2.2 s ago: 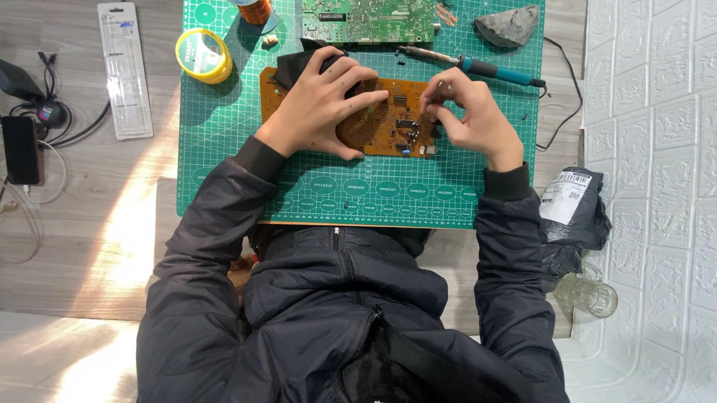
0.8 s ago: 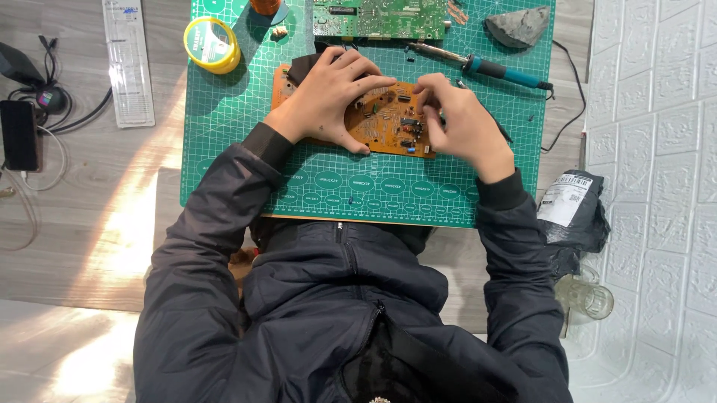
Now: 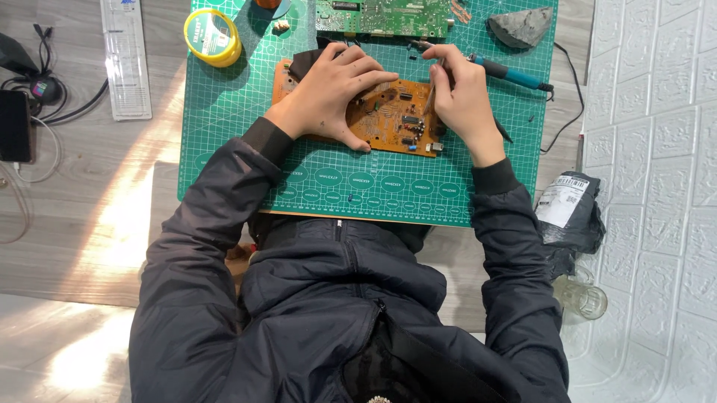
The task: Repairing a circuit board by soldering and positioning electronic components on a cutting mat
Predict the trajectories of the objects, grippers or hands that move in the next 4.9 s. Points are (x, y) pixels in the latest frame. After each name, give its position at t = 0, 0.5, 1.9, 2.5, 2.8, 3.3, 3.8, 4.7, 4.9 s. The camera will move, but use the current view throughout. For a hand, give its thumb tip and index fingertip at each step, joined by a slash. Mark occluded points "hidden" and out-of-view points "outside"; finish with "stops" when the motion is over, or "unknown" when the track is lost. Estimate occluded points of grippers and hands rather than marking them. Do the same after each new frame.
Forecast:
metal tweezers: (430, 101) (429, 102) (426, 107) (431, 95) (428, 86) (428, 86) (428, 86) (428, 86) hidden
left hand: (368, 147)/(397, 74) (369, 147)/(396, 72) (364, 146)/(391, 75) (365, 141)/(389, 72) (390, 110)/(396, 53) (414, 59)/(410, 36) (401, 38)/(399, 24) (390, 88)/(388, 83) (384, 83)/(385, 83)
right hand: (434, 68)/(423, 57) (435, 65)/(426, 62) (424, 72)/(422, 70) (426, 68)/(424, 67) (420, 58)/(419, 58) (217, 297)/(168, 294) (242, 278)/(212, 275) (388, 92)/(398, 86) (393, 85)/(396, 82)

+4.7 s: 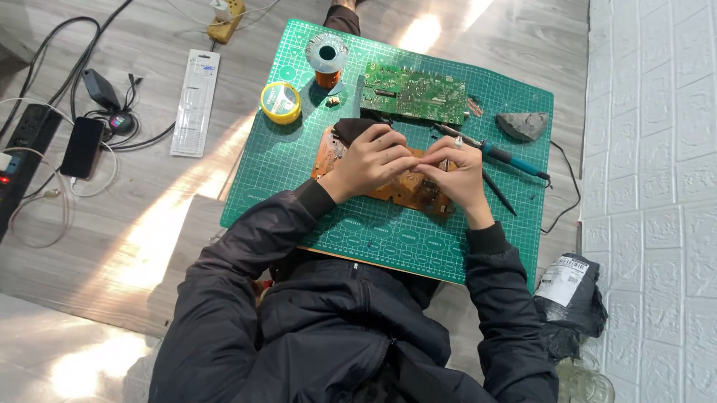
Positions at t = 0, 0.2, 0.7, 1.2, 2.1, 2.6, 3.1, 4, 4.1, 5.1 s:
small black electronic component: hidden hidden (419, 155) (417, 160) (415, 163) (418, 174) (419, 158) (412, 158) stops
left hand: (418, 161)/(416, 158) (414, 157)/(414, 158) (413, 147)/(415, 149) (416, 154)/(416, 156) (416, 157)/(415, 160) (420, 173)/(418, 173) (416, 158)/(415, 157) (415, 153)/(407, 155) stops

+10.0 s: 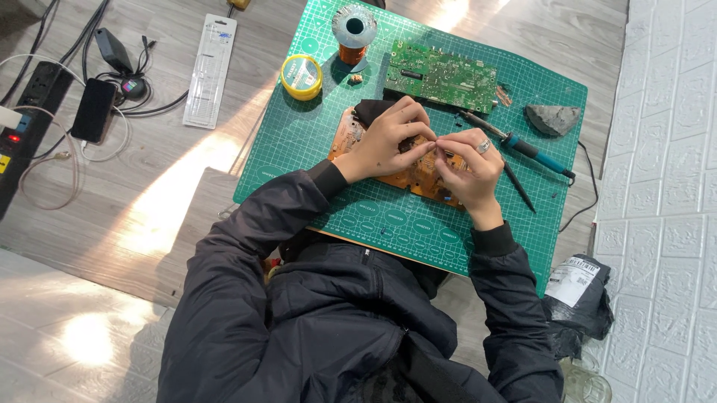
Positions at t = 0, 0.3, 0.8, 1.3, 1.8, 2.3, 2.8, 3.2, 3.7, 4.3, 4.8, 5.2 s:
right hand: (438, 142)/(437, 142) (437, 141)/(434, 144) (435, 145)/(430, 149) (429, 152)/(424, 156) (427, 153)/(423, 157) (429, 152)/(424, 151) (437, 142)/(438, 140) (438, 143)/(440, 143) (440, 142)/(439, 144) (444, 145)/(440, 144) (443, 142)/(447, 138) (452, 139)/(451, 135)

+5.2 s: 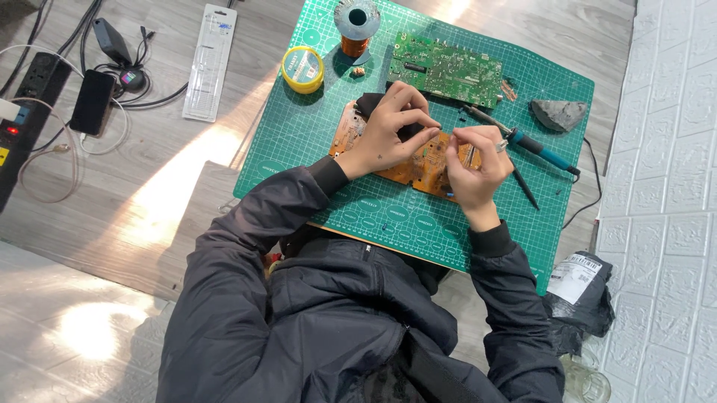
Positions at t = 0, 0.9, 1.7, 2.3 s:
right hand: (455, 133)/(454, 130) (439, 135)/(443, 130) (440, 139)/(452, 123) (447, 136)/(450, 125)

